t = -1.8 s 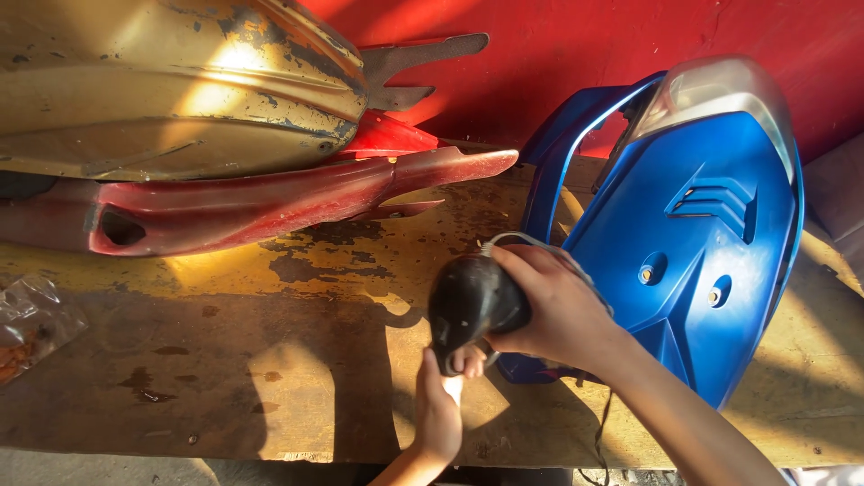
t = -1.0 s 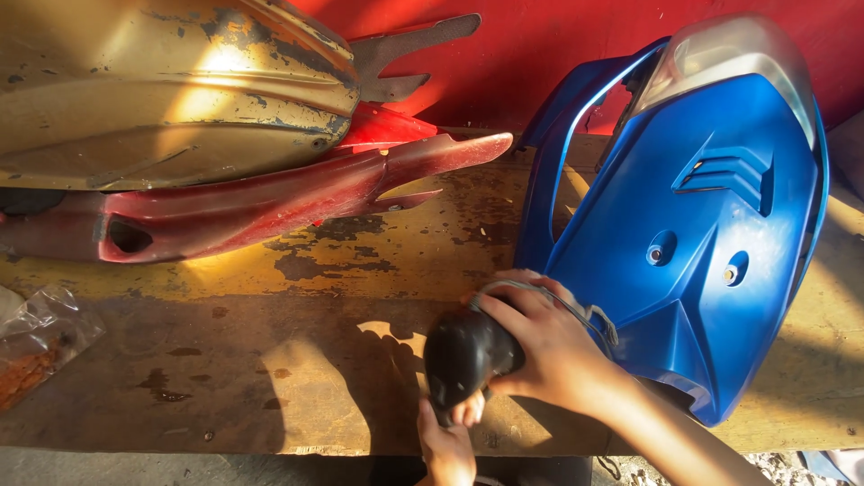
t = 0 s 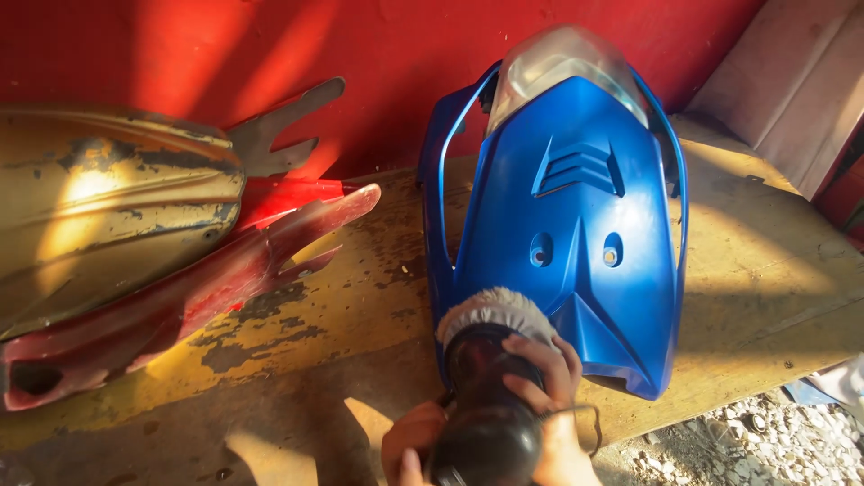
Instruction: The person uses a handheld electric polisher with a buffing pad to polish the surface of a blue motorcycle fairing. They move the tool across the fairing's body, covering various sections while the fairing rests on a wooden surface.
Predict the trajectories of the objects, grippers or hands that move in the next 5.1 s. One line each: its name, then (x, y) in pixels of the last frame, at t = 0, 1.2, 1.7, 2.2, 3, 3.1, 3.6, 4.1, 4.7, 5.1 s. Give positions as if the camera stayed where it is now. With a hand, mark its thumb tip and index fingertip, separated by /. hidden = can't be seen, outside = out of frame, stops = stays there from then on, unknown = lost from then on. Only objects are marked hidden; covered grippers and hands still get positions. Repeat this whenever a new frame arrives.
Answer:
black electric polisher with buffing pad: (491, 394) (673, 400) (699, 415) (724, 424) (746, 396) (745, 399) (742, 370) (724, 357) (700, 340) (703, 332)
left hand: (402, 448)/(424, 430) (664, 429)/(625, 438) (745, 478)/(705, 475) outside/(740, 484) (823, 480)/(760, 456) (818, 478)/(758, 454) (788, 448)/(735, 426) (756, 429)/(707, 416) (708, 402)/(661, 391) (717, 392)/(672, 380)
right hand: (495, 406)/(512, 378) (709, 418)/(717, 388) (773, 415)/(725, 384) (791, 424)/(739, 392) (826, 426)/(802, 391) (831, 426)/(813, 390) (811, 391)/(779, 352) (794, 380)/(763, 342) (738, 365)/(770, 330) (740, 366)/(759, 330)

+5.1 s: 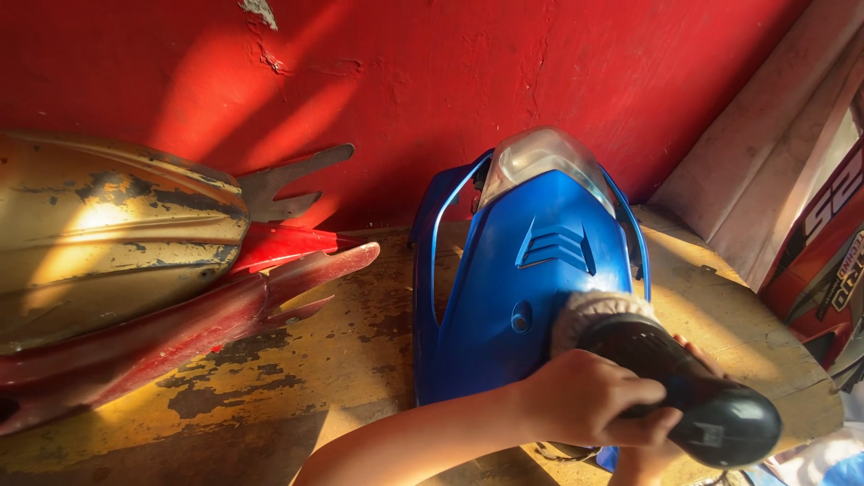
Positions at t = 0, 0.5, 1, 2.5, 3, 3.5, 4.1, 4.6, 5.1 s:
black electric polisher with buffing pad: (661, 378) (642, 366) (619, 365) (539, 304) (505, 277) (492, 277) (455, 277) (446, 294) (433, 311)
left hand: (670, 430)/(633, 418) (633, 414)/(601, 406) (590, 403)/(570, 400) (487, 323)/(489, 350) (453, 298)/(466, 325) (435, 291)/(463, 313) (393, 290)/(424, 321) (376, 309)/(408, 338) (357, 337)/(391, 365)
right hand: (692, 412)/(710, 381) (657, 385)/(696, 358) (559, 362)/(639, 324) (505, 344)/(573, 275) (479, 321)/(528, 250) (466, 315)/(513, 248) (427, 311)/(465, 238) (432, 332)/(459, 256) (418, 352)/(445, 274)

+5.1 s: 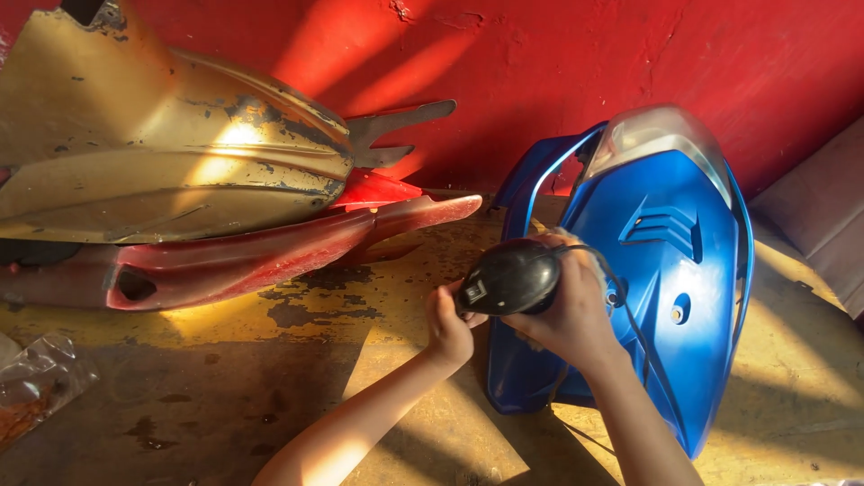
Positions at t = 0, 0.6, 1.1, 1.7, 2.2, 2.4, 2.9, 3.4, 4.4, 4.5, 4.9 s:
black electric polisher with buffing pad: (524, 277) (478, 292) (457, 304) (473, 340) (511, 336) (510, 354) (534, 352) (560, 371) (569, 399) (583, 396) (603, 402)
left hand: (446, 289)/(470, 323) (402, 307)/(424, 338) (392, 321)/(414, 350) (408, 373)/(419, 370) (510, 428)/(458, 377) (526, 432)/(454, 376) (556, 383)/(511, 325) (574, 414)/(530, 352) (559, 426)/(535, 392) (558, 415)/(548, 390) (585, 430)/(575, 405)
right hand: (504, 313)/(546, 241) (471, 327)/(487, 261) (460, 340)/(462, 271) (473, 370)/(477, 300) (498, 353)/(525, 313) (510, 355)/(537, 323) (528, 362)/(539, 325) (558, 380)/(560, 351) (571, 414)/(575, 388) (585, 410)/(593, 382) (603, 422)/(611, 400)

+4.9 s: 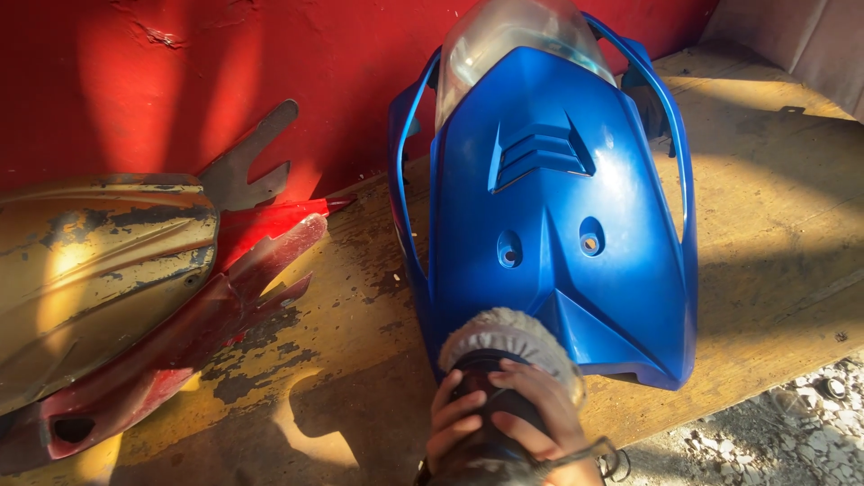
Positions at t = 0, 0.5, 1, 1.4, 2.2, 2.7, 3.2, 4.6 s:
black electric polisher with buffing pad: (494, 412) (526, 402) (555, 382) (548, 353) (545, 355) (502, 328) (494, 301) (419, 281)
left hand: (478, 453)/(463, 428) (537, 407)/(522, 375) (569, 381)/(553, 349) (567, 409)/(539, 340) (568, 410)/(539, 334) (523, 370)/(485, 309) (493, 340)/(455, 286) (442, 322)/(381, 264)
right hand: (501, 434)/(498, 409) (550, 396)/(557, 364) (593, 363)/(597, 339) (578, 296)/(551, 292) (514, 331)/(562, 273) (502, 305)/(538, 258) (526, 283)/(560, 233) (422, 305)/(440, 228)

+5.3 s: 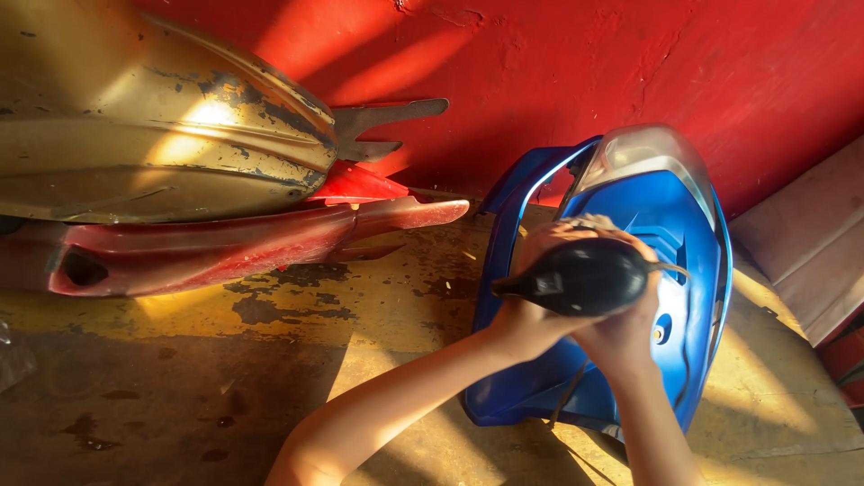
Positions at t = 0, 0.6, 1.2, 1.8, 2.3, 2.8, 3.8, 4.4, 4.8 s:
black electric polisher with buffing pad: (581, 270) (551, 280) (571, 314) (585, 351) (582, 357) (563, 365) (514, 350) (562, 350) (666, 380)
left hand: (613, 315)/(584, 247) (584, 321)/(553, 257) (600, 338)/(581, 287) (610, 377)/(605, 325) (609, 377)/(600, 333) (595, 385)/(581, 344) (547, 372)/(522, 329) (595, 370)/(577, 324) (691, 417)/(702, 365)
right hand: (549, 294)/(614, 238) (522, 303)/(583, 248) (549, 333)/(605, 287) (595, 346)/(621, 336) (578, 357)/(614, 341) (561, 370)/(595, 348) (506, 368)/(536, 327) (541, 367)/(597, 332) (657, 378)/(705, 365)

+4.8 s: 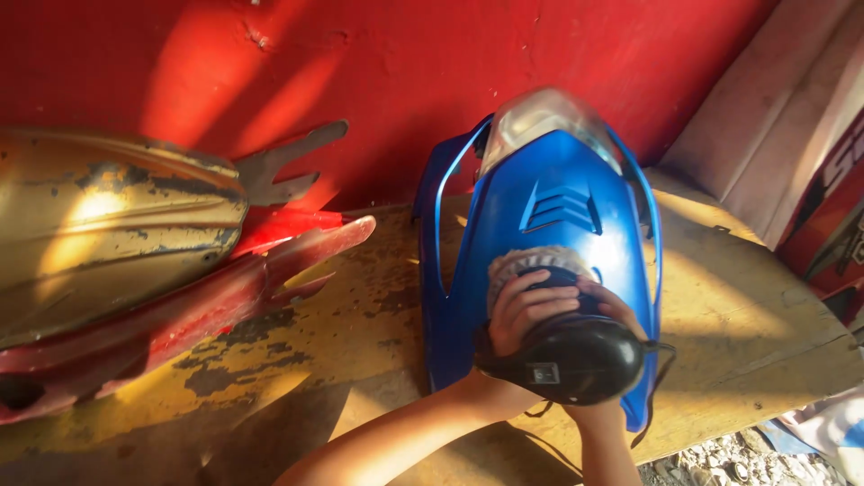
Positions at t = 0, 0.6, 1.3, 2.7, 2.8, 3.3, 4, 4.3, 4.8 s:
black electric polisher with buffing pad: (562, 335) (598, 298) (589, 264) (497, 221) (472, 225) (523, 184) (548, 153) (564, 160) (557, 157)
left hand: (587, 364)/(578, 313) (624, 336)/(622, 282) (609, 301)/(587, 239) (523, 253)/(479, 199) (506, 250)/(461, 200) (552, 218)/(512, 158) (579, 195)/(556, 157) (585, 202)/(571, 168) (583, 193)/(566, 154)
right hand: (559, 334)/(598, 308) (565, 320)/(613, 274) (561, 291)/(605, 235) (486, 255)/(510, 191) (468, 260)/(478, 202) (507, 219)/(541, 155) (525, 191)/(577, 133) (530, 196)/(591, 136) (526, 182)/(584, 128)

